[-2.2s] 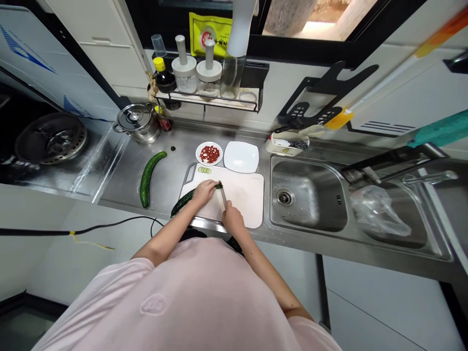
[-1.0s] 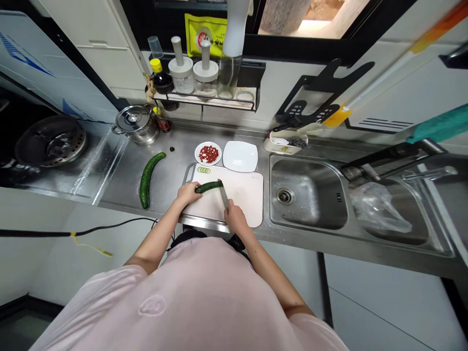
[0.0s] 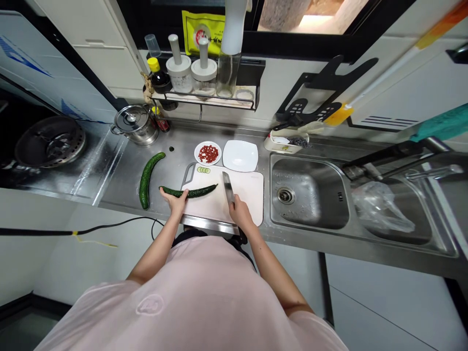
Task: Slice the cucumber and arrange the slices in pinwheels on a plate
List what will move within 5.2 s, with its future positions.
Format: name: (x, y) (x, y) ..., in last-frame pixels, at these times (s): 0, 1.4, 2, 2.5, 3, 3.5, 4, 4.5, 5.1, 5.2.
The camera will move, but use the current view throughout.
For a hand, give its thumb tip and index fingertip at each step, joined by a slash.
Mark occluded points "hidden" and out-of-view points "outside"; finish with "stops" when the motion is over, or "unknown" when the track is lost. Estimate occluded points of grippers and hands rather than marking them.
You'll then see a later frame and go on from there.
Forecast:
black-handled kitchen knife: (231, 198) (220, 201) (221, 203) (221, 205) (219, 201) (219, 203) (217, 200) (219, 203) (216, 198) (216, 198)
left hand: (187, 191)/(165, 187) (209, 189)/(211, 186) stops
right hand: (233, 204)/(231, 201) (224, 209)/(222, 206) (225, 212)/(223, 208) (224, 213)/(222, 209) (222, 208)/(219, 205) (222, 210)/(220, 206) (221, 208)/(219, 205) (222, 210)/(220, 206) (220, 205)/(217, 201) (220, 205)/(218, 202)

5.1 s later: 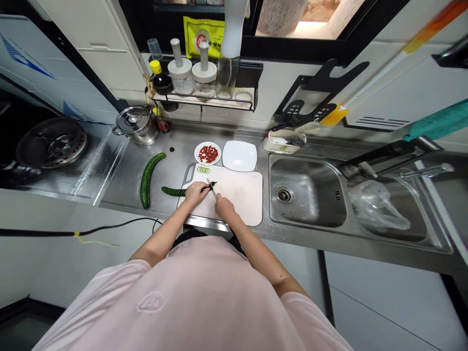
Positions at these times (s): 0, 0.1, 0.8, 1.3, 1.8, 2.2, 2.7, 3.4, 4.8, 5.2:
black-handled kitchen knife: (216, 197) (216, 197) (217, 200) (217, 199) (220, 206) (224, 211) (237, 207) (238, 206) (222, 201) (219, 202)
pointed cucumber end piece: (214, 183) (214, 183) (214, 183) (214, 183) (214, 183) (214, 183) (213, 187) (179, 166) (176, 157) (176, 157)
left hand: (208, 189)/(209, 187) (208, 189)/(209, 187) (208, 189)/(209, 187) (208, 189)/(209, 187) (208, 189)/(209, 187) (209, 190)/(209, 185) (212, 190)/(216, 186) (182, 168)/(178, 164) (207, 191)/(209, 188) (207, 190)/(210, 188)
right hand: (220, 204)/(217, 200) (220, 204)/(218, 201) (221, 207)/(218, 204) (220, 207)/(218, 203) (223, 215)/(222, 210) (229, 220)/(228, 216) (241, 213)/(239, 210) (241, 212)/(238, 210) (226, 210)/(225, 207) (222, 209)/(221, 206)

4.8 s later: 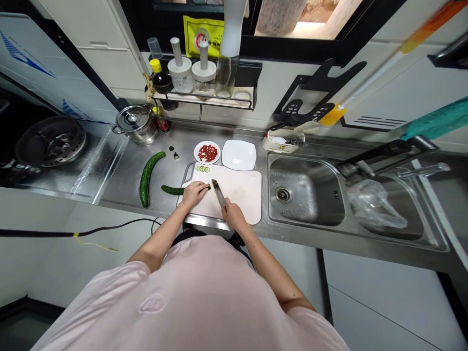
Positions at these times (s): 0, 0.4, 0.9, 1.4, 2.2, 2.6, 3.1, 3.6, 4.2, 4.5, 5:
black-handled kitchen knife: (222, 200) (219, 200) (219, 201) (218, 202) (216, 197) (217, 200) (213, 194) (217, 202) (215, 196) (213, 194) (215, 199)
right hand: (226, 208)/(224, 205) (222, 208)/(221, 205) (221, 209)/(220, 205) (222, 210)/(220, 206) (220, 206)/(218, 203) (221, 208)/(218, 205) (217, 201)/(215, 197) (221, 209)/(219, 205) (218, 203)/(216, 200) (217, 201)/(215, 197) (219, 206)/(216, 203)

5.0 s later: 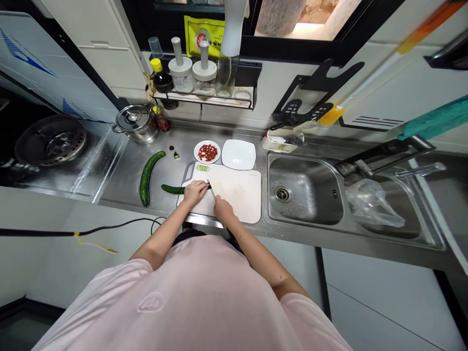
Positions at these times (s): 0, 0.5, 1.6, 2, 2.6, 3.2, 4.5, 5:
black-handled kitchen knife: (215, 198) (213, 194) (213, 194) (212, 193) (216, 199) (214, 193) (219, 204) (224, 206)
right hand: (219, 205)/(217, 202) (217, 201)/(215, 198) (217, 201)/(215, 198) (217, 200)/(214, 196) (220, 208)/(218, 205) (217, 200)/(215, 197) (222, 213)/(220, 210) (231, 212)/(228, 208)

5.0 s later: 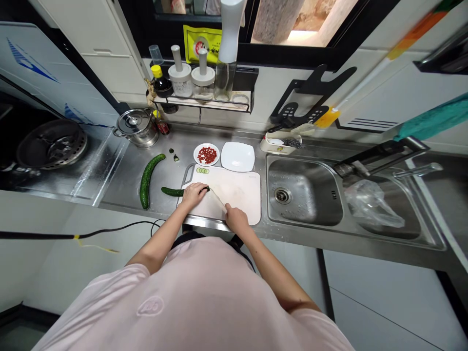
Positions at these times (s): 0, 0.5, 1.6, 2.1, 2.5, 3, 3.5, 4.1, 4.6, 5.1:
black-handled kitchen knife: (224, 208) (236, 200) (236, 202) (237, 202) (237, 202) (238, 201) (237, 200) (232, 192) (217, 196) (216, 197)
thin round cucumber slice: hidden (216, 193) (206, 174) (209, 171) stops
left hand: (206, 190)/(208, 187) (213, 188)/(213, 184) (208, 174)/(207, 173) (208, 171)/(209, 169) (209, 171)/(209, 171) (199, 170)/(199, 167) (203, 185)/(204, 183) (205, 189)/(206, 187) stops
right hand: (230, 213)/(227, 210) (238, 203)/(237, 196) (241, 206)/(239, 199) (241, 207)/(239, 200) (241, 207)/(239, 200) (243, 207)/(241, 200) (241, 207)/(239, 199) (232, 199)/(231, 202) (220, 202)/(220, 201) (219, 204)/(219, 202)

